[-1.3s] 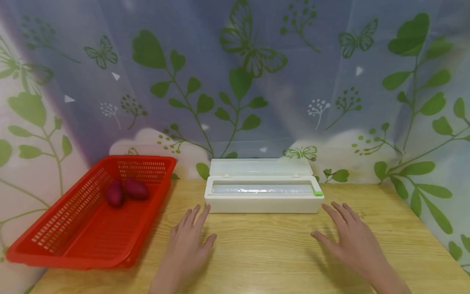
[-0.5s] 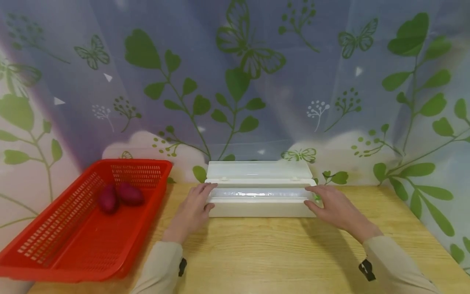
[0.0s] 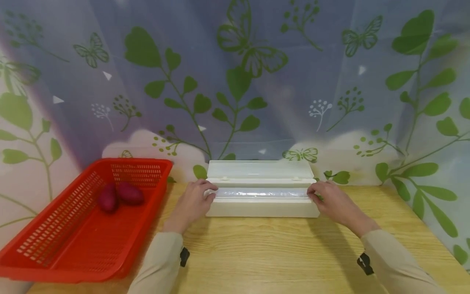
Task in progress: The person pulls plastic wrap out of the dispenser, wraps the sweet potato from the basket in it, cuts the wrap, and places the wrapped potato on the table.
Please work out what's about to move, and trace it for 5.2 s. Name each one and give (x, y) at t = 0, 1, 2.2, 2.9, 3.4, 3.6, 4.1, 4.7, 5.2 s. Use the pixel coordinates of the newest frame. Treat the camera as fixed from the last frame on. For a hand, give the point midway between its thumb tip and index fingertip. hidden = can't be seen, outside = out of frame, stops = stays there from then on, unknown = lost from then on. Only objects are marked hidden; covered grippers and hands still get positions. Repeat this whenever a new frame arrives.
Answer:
clear plastic wrap sheet: (261, 194) (262, 187) (261, 183) (262, 178) (264, 172) (264, 171) (264, 168) (264, 165) (265, 164)
left hand: (217, 191) (218, 178) (218, 176) (216, 165) (215, 159) (215, 157) (213, 153) (212, 148) (210, 147)
right hand: (304, 195) (302, 188) (304, 176) (308, 163) (312, 157) (313, 155) (315, 150) (321, 145) (323, 142)

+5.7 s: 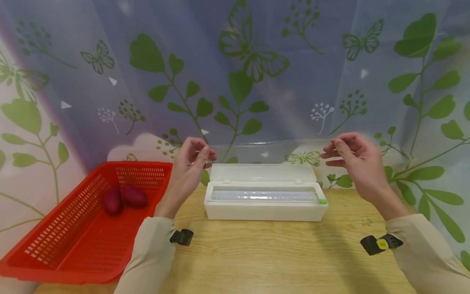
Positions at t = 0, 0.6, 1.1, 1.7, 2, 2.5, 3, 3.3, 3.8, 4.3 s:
clear plastic wrap sheet: (267, 166) (268, 176) (268, 187) (266, 205) (267, 218) (266, 236) (266, 241) stops
left hand: (211, 150) (208, 164) (208, 178) (213, 209) (214, 224) (218, 256) (220, 265) (215, 269) stops
right hand: (329, 144) (334, 159) (331, 175) (326, 206) (327, 223) (314, 250) (314, 270) (317, 268) (314, 262) (310, 254)

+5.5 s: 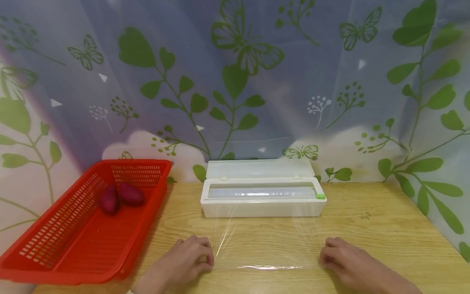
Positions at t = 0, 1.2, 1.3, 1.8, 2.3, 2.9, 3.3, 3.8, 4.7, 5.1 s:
purple sweet potato: (131, 194) (131, 194) (131, 194) (131, 194) (131, 194) (131, 194) (131, 194) (133, 195) (130, 192) (133, 172)
left hand: (213, 262) (215, 266) (215, 264) (208, 260) (206, 220) (164, 176) (143, 177) (142, 190) (137, 193) (143, 172)

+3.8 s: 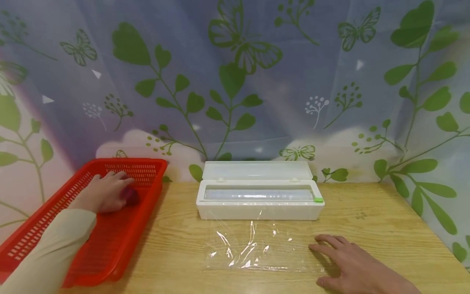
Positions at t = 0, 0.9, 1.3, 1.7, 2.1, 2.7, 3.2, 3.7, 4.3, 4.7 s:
purple sweet potato: (128, 195) (125, 192) (128, 172) (154, 179) (175, 189) (219, 218) (245, 235) (258, 237) (253, 225) (253, 225)
left hand: (137, 190) (131, 193) (138, 171) (163, 177) (183, 185) (226, 213) (251, 227) (265, 231) (223, 256) (220, 258)

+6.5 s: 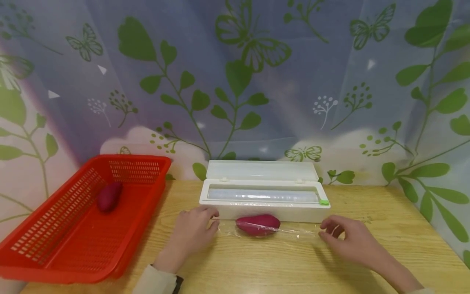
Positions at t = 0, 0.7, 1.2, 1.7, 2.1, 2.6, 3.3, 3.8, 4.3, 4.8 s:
clear plastic wrap sheet: (265, 228) (288, 229) stops
green slide cutter: (325, 203) (325, 203) (325, 203) (325, 203) (325, 203) (325, 203) (322, 202) (320, 201) (314, 200) (273, 201)
left hand: (218, 216) (264, 195) (294, 194) (312, 197) (317, 199) (315, 199) (312, 197) (317, 200) (310, 200) (271, 199)
right hand: (315, 228) (318, 198) (314, 197) stops

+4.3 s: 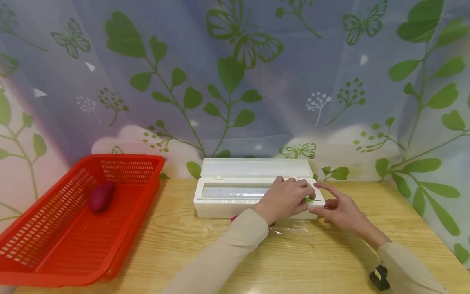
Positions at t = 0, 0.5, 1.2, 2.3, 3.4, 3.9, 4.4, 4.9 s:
purple sweet potato: (235, 219) (235, 219) (235, 219) (235, 219) (258, 226) (262, 231) stops
clear plastic wrap sheet: (276, 228) (276, 228) (276, 228) (276, 228) (271, 231) (272, 235) (273, 233) (263, 231)
green slide cutter: (308, 198) (268, 198) (208, 197) hidden (200, 198) stops
left hand: (304, 197) (265, 197) (208, 196) (213, 200) (258, 224) (263, 228) stops
right hand: (309, 194) (308, 193) (309, 193) (309, 198) (303, 218) (305, 227) (298, 238) (278, 230)

